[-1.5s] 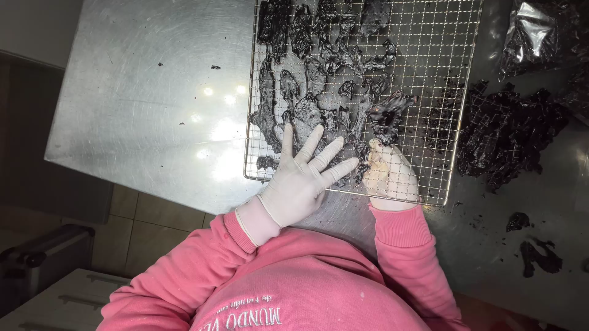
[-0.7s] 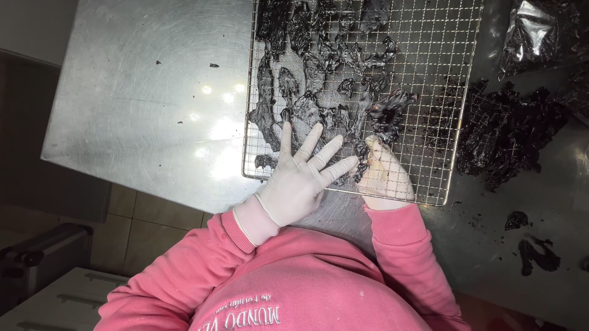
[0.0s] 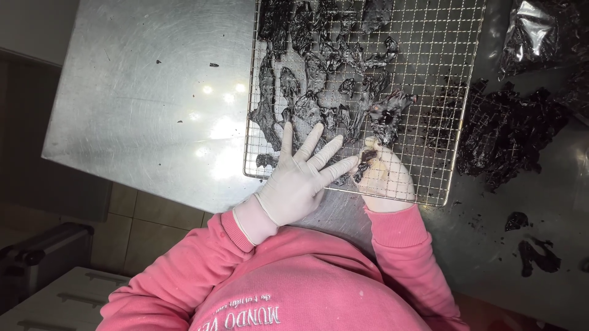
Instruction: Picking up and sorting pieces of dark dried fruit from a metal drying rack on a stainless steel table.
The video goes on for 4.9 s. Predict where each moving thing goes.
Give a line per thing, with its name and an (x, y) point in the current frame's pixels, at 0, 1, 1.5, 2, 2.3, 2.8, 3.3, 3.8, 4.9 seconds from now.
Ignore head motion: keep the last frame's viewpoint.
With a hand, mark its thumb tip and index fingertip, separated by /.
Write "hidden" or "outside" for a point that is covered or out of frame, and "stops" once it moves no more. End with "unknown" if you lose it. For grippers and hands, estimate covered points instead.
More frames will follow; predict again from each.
right hand: (383, 151)/(369, 144) (400, 152)/(386, 144) (399, 145)/(384, 148) (396, 144)/(387, 146) (397, 150)/(385, 145) (387, 157)/(374, 150) (394, 144)/(386, 149) (395, 146)/(382, 148) (398, 151)/(384, 145)

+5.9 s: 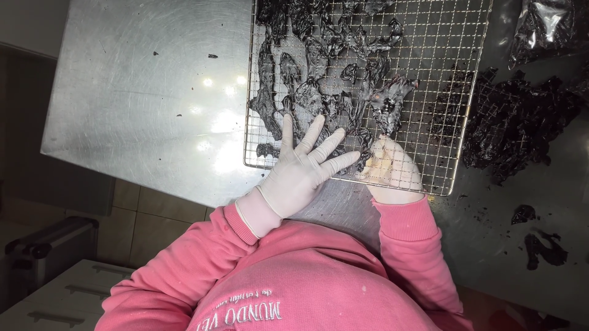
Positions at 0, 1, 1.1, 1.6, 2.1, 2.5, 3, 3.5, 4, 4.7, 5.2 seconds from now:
metal wire drying rack: (364, 74) (363, 57) (363, 56) (365, 64) (366, 70) (368, 71) (366, 68) (356, 66) (353, 65) stops
large flat dried fruit piece: (389, 103) (399, 93) stops
right hand: (395, 141)/(383, 140) (396, 159)/(382, 142) (394, 179)/(383, 143) (380, 165)/(369, 156) (374, 167)/(358, 165) (374, 166)/(361, 161) (376, 165)/(374, 153) (375, 161)/(382, 147) (374, 159)/(381, 146) (373, 158)/(382, 144) (375, 159)/(377, 150)

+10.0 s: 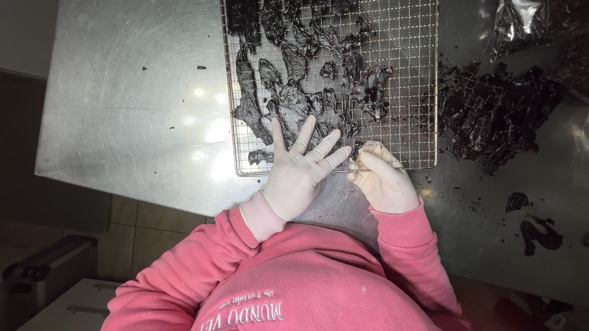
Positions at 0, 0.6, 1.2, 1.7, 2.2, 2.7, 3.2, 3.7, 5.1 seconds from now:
small dried fruit scrap: (355, 151) (357, 155) (357, 155) (357, 158) (361, 160) (375, 155) (398, 158) (374, 173) (517, 214)
left hand: (323, 171)/(349, 150) (320, 170)/(349, 152) (314, 168)/(345, 133) (315, 170)/(340, 135) (314, 167)/(340, 136) (313, 169)/(340, 145) (313, 171)/(337, 148) (365, 183)/(369, 160) (331, 180)/(341, 166)
right hand: (369, 155)/(367, 149) (359, 184)/(378, 155) (352, 166)/(360, 145) (352, 165)/(363, 147) (360, 165)/(362, 153) (377, 167)/(383, 155) (399, 163)/(404, 147) (374, 174)/(379, 164) (505, 211)/(514, 207)

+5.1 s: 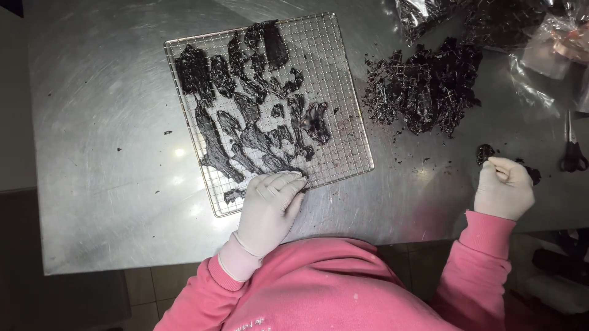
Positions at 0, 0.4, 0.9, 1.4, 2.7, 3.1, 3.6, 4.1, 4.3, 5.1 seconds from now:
large flat dried fruit piece: (316, 122) (316, 122) (331, 110) (320, 153) (317, 172) (315, 174) (335, 166) (392, 161) (380, 171) (366, 166)
left hand: (301, 196)/(304, 181) (302, 199)/(299, 176) (300, 198)/(298, 179) (304, 162)/(308, 155) (297, 180)/(301, 166) (301, 174)/(305, 168) (284, 174)/(288, 155) (320, 181)/(318, 162) (355, 183)/(355, 172) (346, 179)/(345, 176)
right hand: (482, 163)/(487, 157) (346, 151)/(354, 130) (342, 133)/(343, 124) (337, 166)/(332, 151) (328, 177)/(320, 167) (324, 178)/(321, 175) (342, 169)/(337, 164) (403, 168)/(396, 160) (388, 180)/(379, 165) (381, 175)/(389, 158)

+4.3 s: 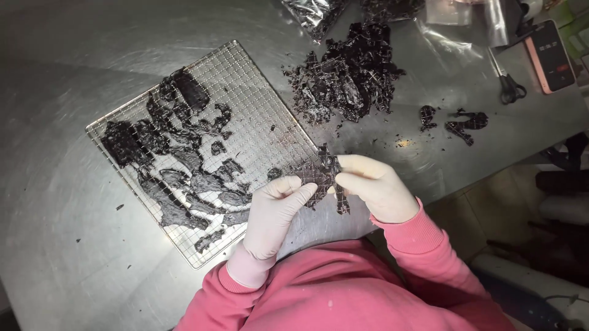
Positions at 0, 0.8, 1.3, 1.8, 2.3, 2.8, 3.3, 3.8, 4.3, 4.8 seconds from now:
large flat dried fruit piece: (321, 177) (304, 179) (303, 179) (440, 108) (451, 126) (428, 135) stops
left hand: (310, 192)/(309, 181) (301, 191)/(300, 188) (298, 190)/(295, 193) (264, 191)/(264, 174) (238, 193)/(239, 177) (278, 215)/(263, 188) (275, 214)/(262, 189) (271, 192)/(263, 177) (273, 192)/(271, 184) (279, 199)/(268, 180)
right hand: (340, 179)/(328, 167) (333, 177)/(334, 158) (335, 173)/(331, 155) (451, 120)/(455, 107) (472, 129)/(480, 120) (310, 160)/(307, 151) (282, 175)/(275, 167) (286, 176)/(280, 172) (284, 189)/(279, 184) (333, 170)/(332, 160)

